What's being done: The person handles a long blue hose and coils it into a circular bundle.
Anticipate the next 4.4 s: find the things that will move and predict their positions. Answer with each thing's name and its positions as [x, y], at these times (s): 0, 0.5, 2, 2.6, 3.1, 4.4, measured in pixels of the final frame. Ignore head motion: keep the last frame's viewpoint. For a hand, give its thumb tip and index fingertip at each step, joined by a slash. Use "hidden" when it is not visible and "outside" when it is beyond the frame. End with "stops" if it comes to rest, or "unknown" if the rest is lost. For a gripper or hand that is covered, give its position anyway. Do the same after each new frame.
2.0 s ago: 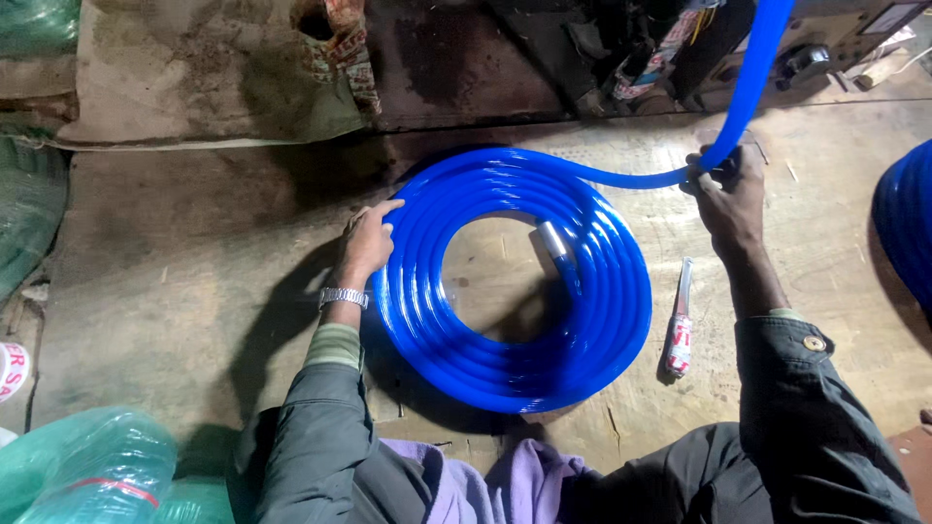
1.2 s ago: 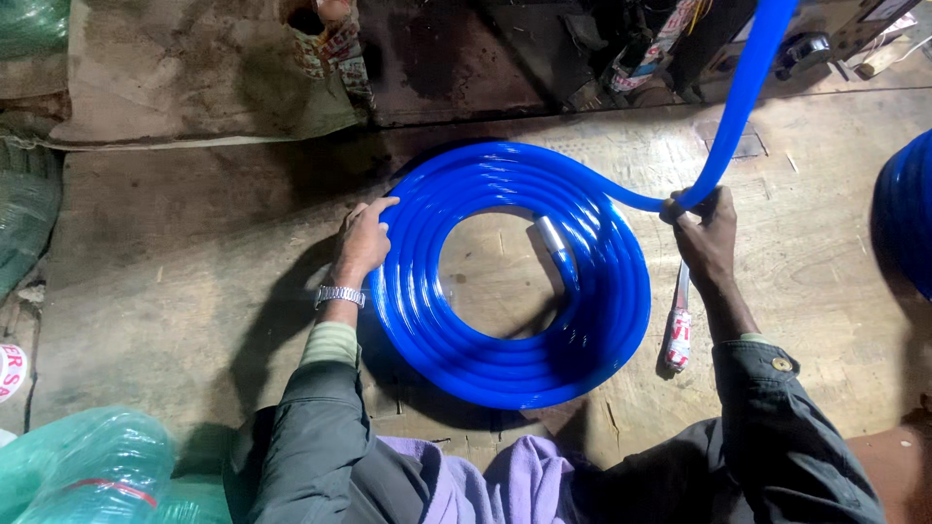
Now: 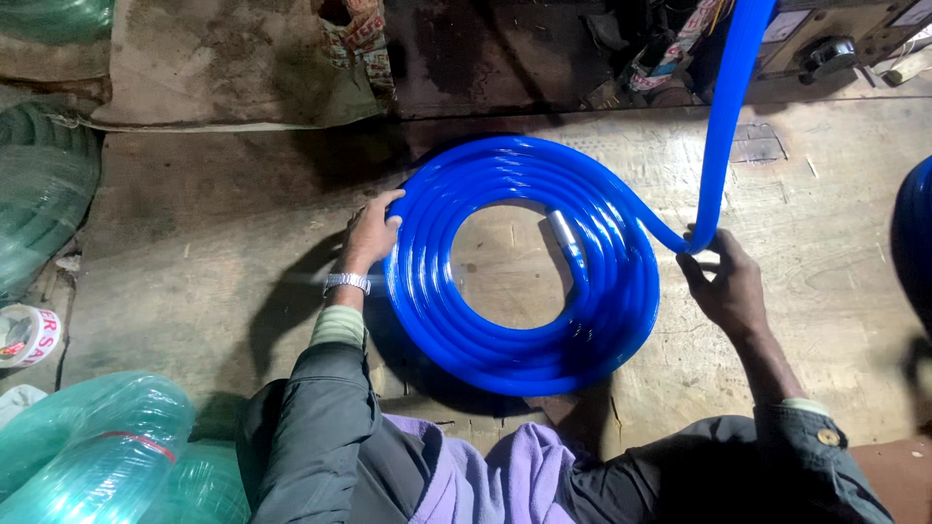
long blue hose: [530, 179] [534, 178] [611, 203] [563, 193] [556, 190] [541, 187]
left hand: [398, 219]/[403, 190] [400, 224]/[407, 191] [686, 220]/[670, 177] [552, 308]/[573, 264] [524, 298]/[550, 270] [501, 282]/[506, 264]
right hand: [679, 256]/[688, 229] [665, 276]/[676, 260] [654, 279]/[654, 266] [651, 265]/[666, 265] [660, 257]/[667, 246] [636, 278]/[666, 262]

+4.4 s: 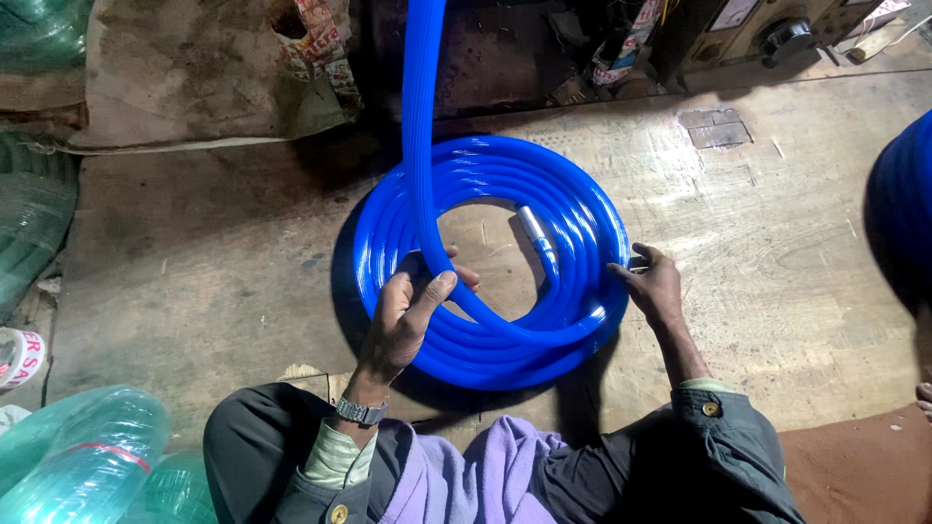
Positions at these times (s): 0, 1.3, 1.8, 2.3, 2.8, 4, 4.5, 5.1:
left hand: [448, 271]/[457, 254] [446, 300]/[451, 279] [459, 280]/[458, 305] [389, 232]/[370, 235] [379, 219]/[375, 234] [397, 237]/[386, 233] [392, 244]/[380, 236] [390, 238]/[373, 237]
right hand: [605, 264]/[635, 247] [586, 294]/[582, 270] [533, 359]/[531, 342] [529, 360]/[532, 346] [538, 360]/[534, 346] [538, 367]/[535, 357] [490, 378]/[496, 362] [481, 376]/[484, 358]

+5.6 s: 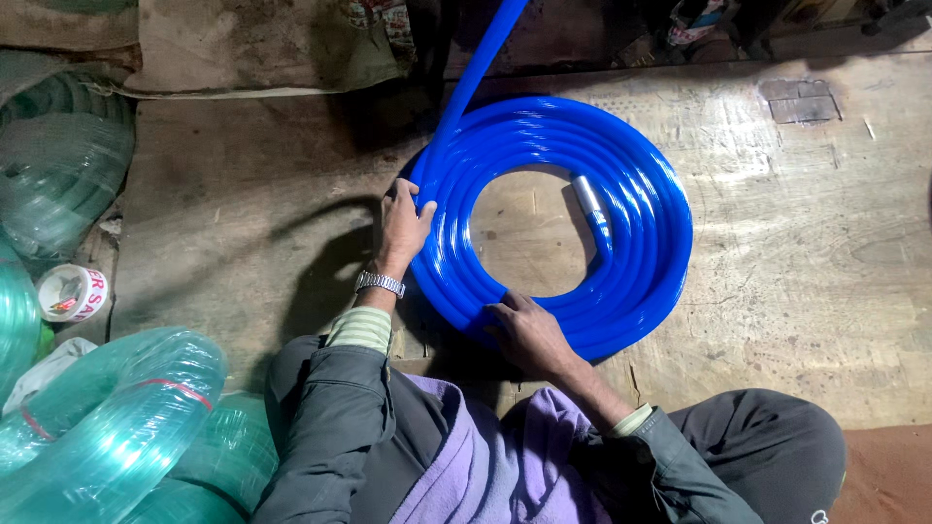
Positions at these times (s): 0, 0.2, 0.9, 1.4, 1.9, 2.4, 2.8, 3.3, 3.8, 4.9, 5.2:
left hand: [433, 205]/[416, 192] [434, 208]/[417, 195] [429, 208]/[414, 190] [431, 210]/[415, 193] [432, 197]/[418, 179] [443, 191]/[437, 168] [432, 191]/[442, 167] [435, 196]/[447, 170] [430, 193]/[443, 170] stops
right hand: [489, 331]/[488, 311] [488, 331]/[486, 314] [487, 330]/[478, 309] [504, 343]/[507, 328] [529, 301]/[523, 282] outside outside [729, 19]/[737, 14] [701, 70]/[711, 64] [679, 100]/[690, 100] [657, 121]/[677, 123]

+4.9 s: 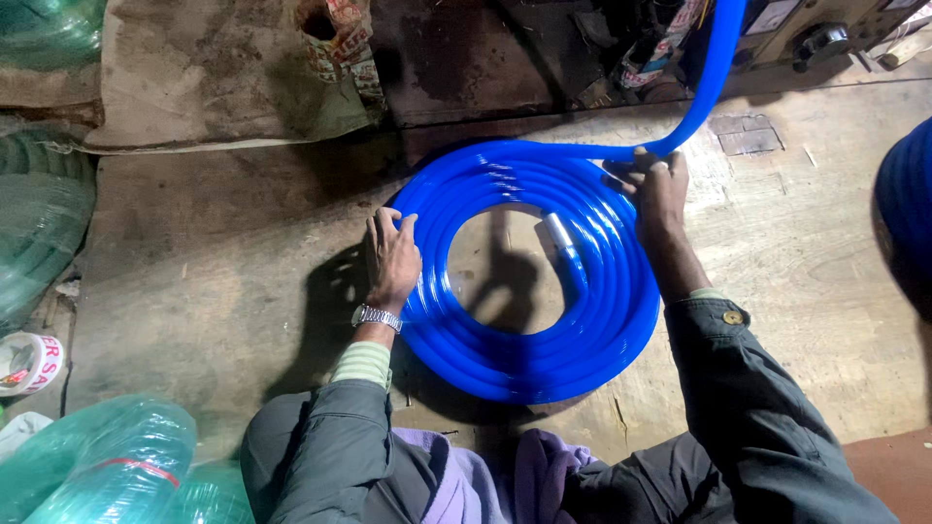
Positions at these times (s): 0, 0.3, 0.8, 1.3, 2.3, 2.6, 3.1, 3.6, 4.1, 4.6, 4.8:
long blue hose: [527, 185] [526, 185] [522, 185] [526, 189] [529, 195] [531, 194] [533, 194] [549, 191] [584, 212] [545, 203] [540, 200]
left hand: [407, 246]/[414, 224] [407, 245]/[413, 222] [406, 245]/[412, 228] [403, 277]/[413, 260] [399, 304]/[395, 275] [437, 324]/[421, 301] [439, 329]/[414, 303] [586, 160]/[554, 90] [602, 236]/[621, 199] [654, 321]/[653, 331] [645, 334]/[645, 344]
right hand: [635, 147]/[645, 147] [617, 166]/[635, 166] [615, 174]/[630, 168] [661, 152]/[675, 142] [655, 241]/[681, 237] [654, 244]/[681, 242] [647, 255]/[674, 251] [622, 277]/[635, 250] [633, 274]/[650, 237] [643, 253]/[649, 241] [632, 258]/[639, 255]

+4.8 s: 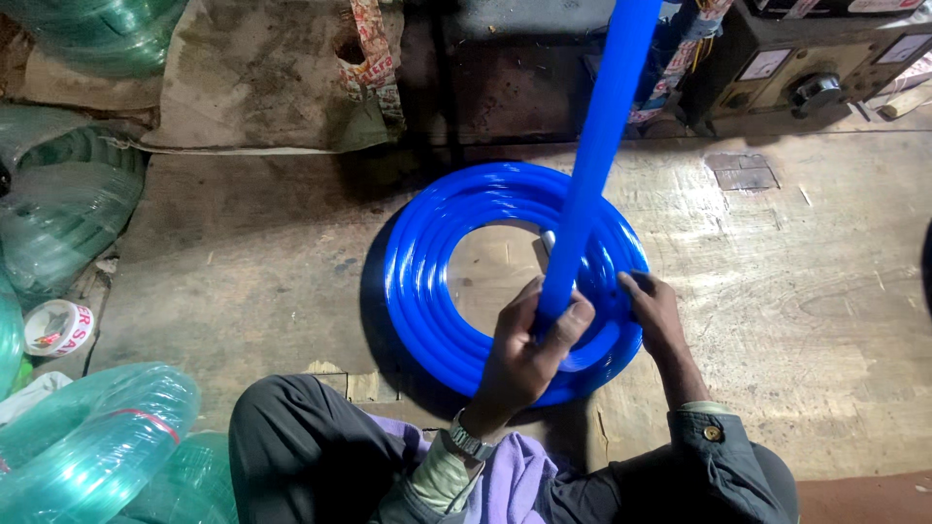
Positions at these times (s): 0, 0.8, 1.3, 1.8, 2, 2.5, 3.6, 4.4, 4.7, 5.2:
left hand: [583, 299]/[588, 313] [530, 291]/[529, 315] [526, 289]/[531, 307] [518, 287]/[522, 310] [516, 293]/[519, 298] [503, 300]/[509, 296] [415, 245]/[417, 235] [432, 245]/[435, 252] [445, 254]/[433, 244] [433, 248]/[426, 249]
right hand: [615, 270]/[625, 270] [608, 275]/[630, 273] [615, 283]/[635, 273] [617, 290]/[636, 274] [618, 289]/[629, 272] [571, 344]/[563, 325] [568, 360]/[557, 351] [579, 366]/[561, 359] [577, 369]/[560, 362] [519, 378]/[528, 371]

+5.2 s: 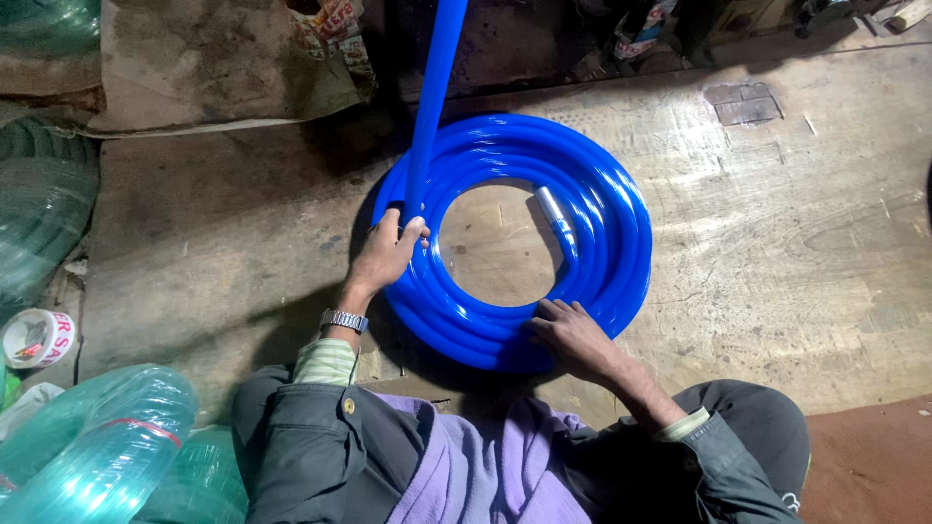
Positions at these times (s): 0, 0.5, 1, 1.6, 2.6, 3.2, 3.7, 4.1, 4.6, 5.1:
left hand: [424, 217]/[416, 218] [436, 225]/[419, 222] [424, 224]/[404, 213] [414, 235]/[399, 217] [417, 238]/[404, 215] [419, 241]/[417, 216] [410, 239]/[420, 212] [405, 238]/[416, 212] [407, 240]/[416, 214] [414, 237]/[419, 219]
right hand: [527, 343]/[536, 335] [539, 348]/[550, 336] [498, 342]/[496, 322] [475, 343]/[475, 327] [435, 310]/[435, 285] [439, 306]/[434, 286] outside [571, 14]/outside [602, 69]/[612, 55] [601, 88]/[629, 82]

